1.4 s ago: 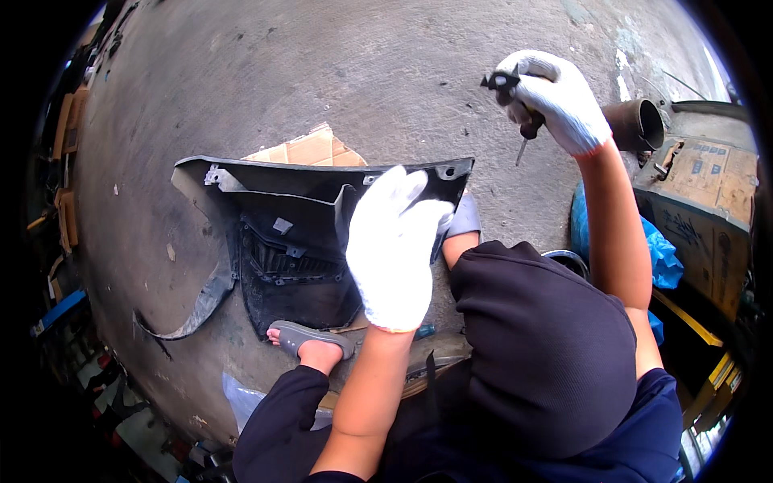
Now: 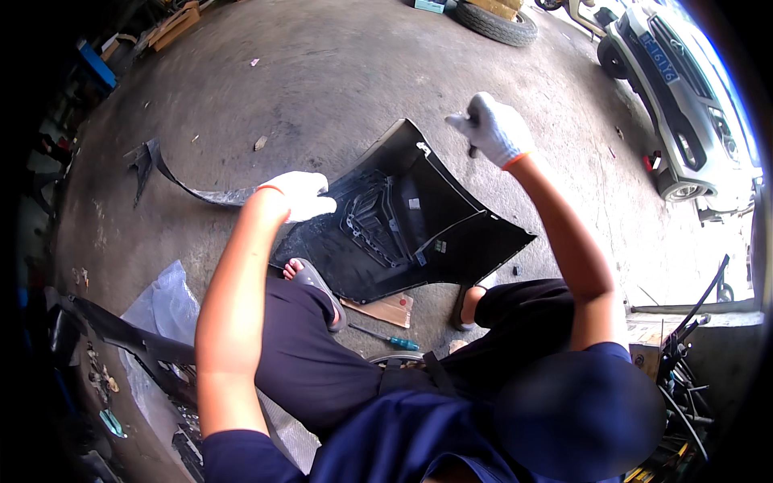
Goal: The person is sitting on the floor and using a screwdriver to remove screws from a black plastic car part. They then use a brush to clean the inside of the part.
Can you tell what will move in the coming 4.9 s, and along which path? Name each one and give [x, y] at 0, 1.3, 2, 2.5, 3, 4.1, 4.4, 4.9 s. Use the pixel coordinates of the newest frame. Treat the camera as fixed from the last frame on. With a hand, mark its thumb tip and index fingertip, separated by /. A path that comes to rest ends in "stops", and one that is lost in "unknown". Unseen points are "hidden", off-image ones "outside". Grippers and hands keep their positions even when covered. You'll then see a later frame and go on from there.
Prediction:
black and yellow screwdriver: [473, 139] [421, 164] [421, 165] [430, 168] [427, 166] [422, 157] stops
left hand: [331, 206]/[320, 191] [348, 182]/[335, 170] [347, 185]/[333, 173] [346, 189]/[335, 176] unknown
right hand: [451, 118]/[475, 116] [422, 154]/[429, 151] [424, 154]/[433, 151] [435, 156]/[447, 158] [431, 154]/[442, 155] [418, 147]/[425, 143] [424, 140]/[436, 151] [431, 138]/[436, 145]

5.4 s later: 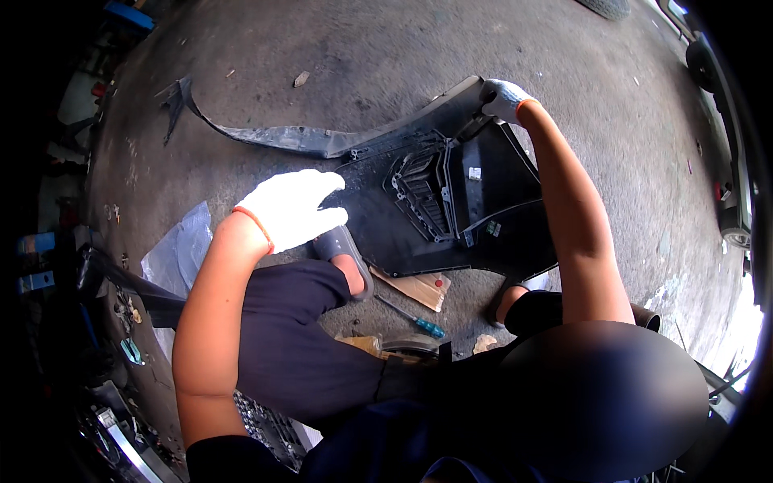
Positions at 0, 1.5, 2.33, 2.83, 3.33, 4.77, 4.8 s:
black plastic car bumper: [444, 193] [455, 186] [450, 189] [447, 180] [445, 196] [380, 264] [383, 267]
black and yellow screwdriver: [476, 123] [496, 127] [494, 126] [480, 120] [491, 138] [505, 228] [495, 227]
flat cardboard sheet with red dots: [422, 289] [422, 289] [422, 289] [422, 289] [422, 289] [452, 177] [452, 176]
left hand: [339, 213]/[334, 183] [449, 171]/[431, 144] [447, 171]/[428, 145] [414, 116]/[403, 114] [426, 117]/[417, 120] [312, 153]/[310, 158] [311, 154]/[309, 159]
right hand: [483, 108]/[482, 99] [504, 129]/[513, 127] [493, 115]/[512, 123] [483, 103]/[493, 105] [504, 130]/[511, 131] [496, 191]/[502, 201] [491, 191]/[495, 201]

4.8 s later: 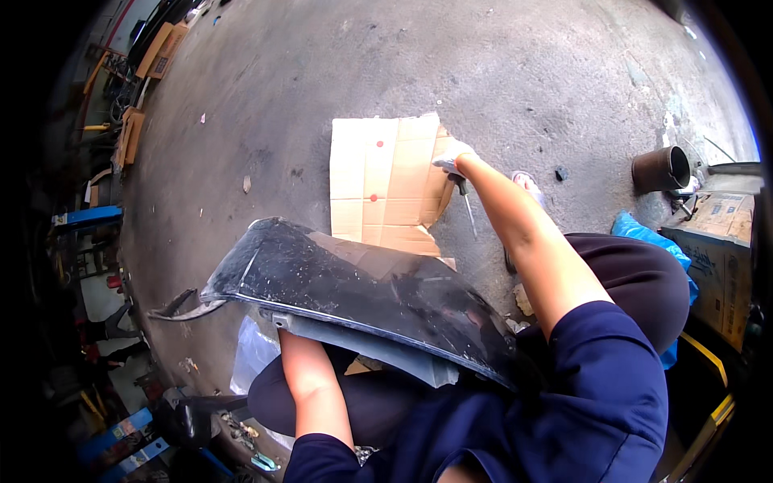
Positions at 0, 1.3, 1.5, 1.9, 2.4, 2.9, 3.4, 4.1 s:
black plastic car bumper: [368, 293] [371, 289] [375, 279] [379, 256] [391, 240] [418, 203] [402, 205] [371, 227]
black and yellow screwdriver: [463, 188] [480, 162] [490, 172] [511, 170] hidden hidden hidden hidden
flat cardboard sheet with red dots: [386, 181] [383, 155] [394, 167] [402, 164] [308, 182] stops
left hand: [273, 247]/[276, 250] [270, 266]/[273, 267] [270, 254]/[272, 255] [274, 199]/[275, 199] [305, 165]/[306, 166] [351, 140]/[338, 147] [366, 182]/[349, 184] [253, 176]/[285, 149]
right hand: [435, 163]/[446, 168] [463, 132]/[465, 137] [468, 160]/[471, 163] [492, 155]/[491, 154] [457, 186]/[461, 188] [494, 182]/[513, 164] [496, 196]/[505, 168] [469, 301]/[488, 269]

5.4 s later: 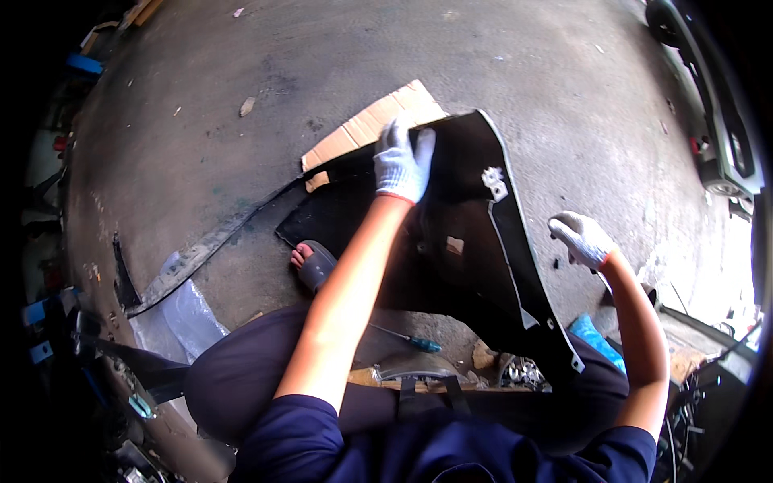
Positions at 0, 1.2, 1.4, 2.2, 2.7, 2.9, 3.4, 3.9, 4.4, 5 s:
black plastic car bumper: [437, 235] [432, 245] [429, 237] [431, 230] [447, 274] [447, 274] [426, 231] [434, 228] [423, 231] [423, 231]
black and yellow screwdriver: [600, 273] hidden hidden hidden [661, 281] [659, 306] [651, 306] [679, 304] [653, 246] [563, 256]
left hand: [420, 129]/[404, 112] [237, 182]/[225, 179] [262, 194]/[250, 187] [274, 220]/[266, 201] [319, 262]/[315, 242] [323, 269]/[318, 244] [513, 313]/[535, 288] [516, 271]/[525, 246] [391, 416]/[386, 387] [401, 423]/[392, 393]
right hand: [546, 229]/[550, 229] [544, 315]/[548, 299] [545, 314]/[554, 298] [546, 290]/[554, 278] [682, 277]/[693, 252] [685, 293]/[694, 283] [685, 306]/[695, 282] [713, 315]/[714, 291] [663, 274]/[670, 249] [601, 246]/[600, 233]

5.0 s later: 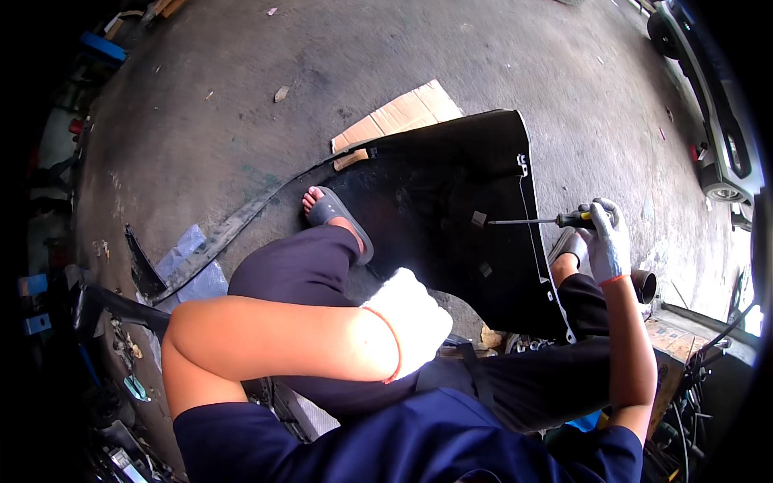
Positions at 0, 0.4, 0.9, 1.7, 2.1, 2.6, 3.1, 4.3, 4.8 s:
black and yellow screwdriver: [563, 220] [546, 231] [567, 236] [501, 154] [502, 153] [503, 156] [503, 158] [501, 160] [510, 158]
left hand: [427, 352]/[418, 324] [424, 350]/[409, 319] [408, 331]/[392, 302] [432, 309]/[407, 296] [436, 311]/[412, 297] [439, 303]/[414, 288] [438, 302]/[414, 287] [477, 146]/[496, 155] [479, 145]/[497, 151]
right hand: [594, 208]/[594, 201] [572, 215]/[574, 206] [596, 216]/[595, 216] [503, 151]/[513, 147] [505, 152]/[516, 147] [511, 155]/[519, 150] [511, 157]/[519, 153] [505, 165]/[518, 162] [515, 159]/[522, 155]

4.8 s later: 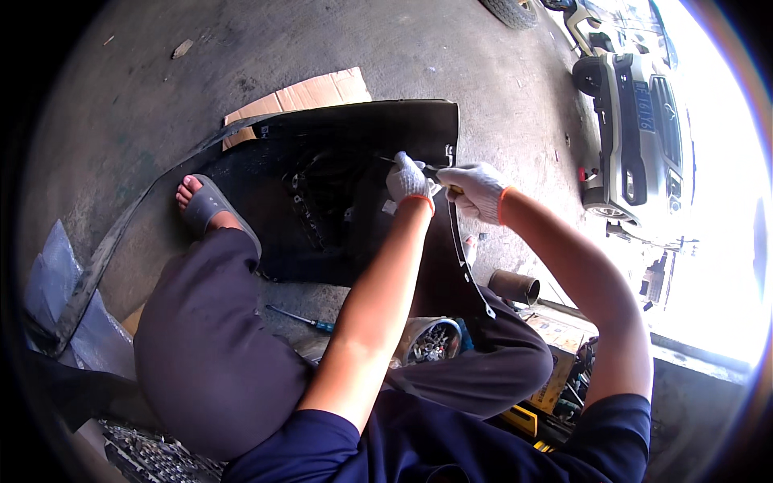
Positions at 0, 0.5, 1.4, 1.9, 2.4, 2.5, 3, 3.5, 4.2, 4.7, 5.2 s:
black and yellow screwdriver: [432, 173] [437, 174] [465, 168] [439, 166] [441, 175] [440, 174] [439, 171] [447, 171] [445, 165] stops
left hand: [397, 151]/[415, 161] [404, 156]/[420, 163] [419, 146]/[438, 160] [407, 150]/[423, 159] [400, 154]/[418, 160] [401, 153]/[415, 160] [403, 154]/[418, 159] stops
right hand: [444, 178]/[449, 174] [452, 187]/[450, 180] [465, 178]/[458, 165] [451, 177]/[447, 168] [460, 160]/[457, 184] [451, 167]/[457, 188] [449, 177]/[459, 179] [455, 180]/[461, 174] [468, 159]/[467, 169] [464, 164]/[465, 171] [463, 172]/[462, 161]

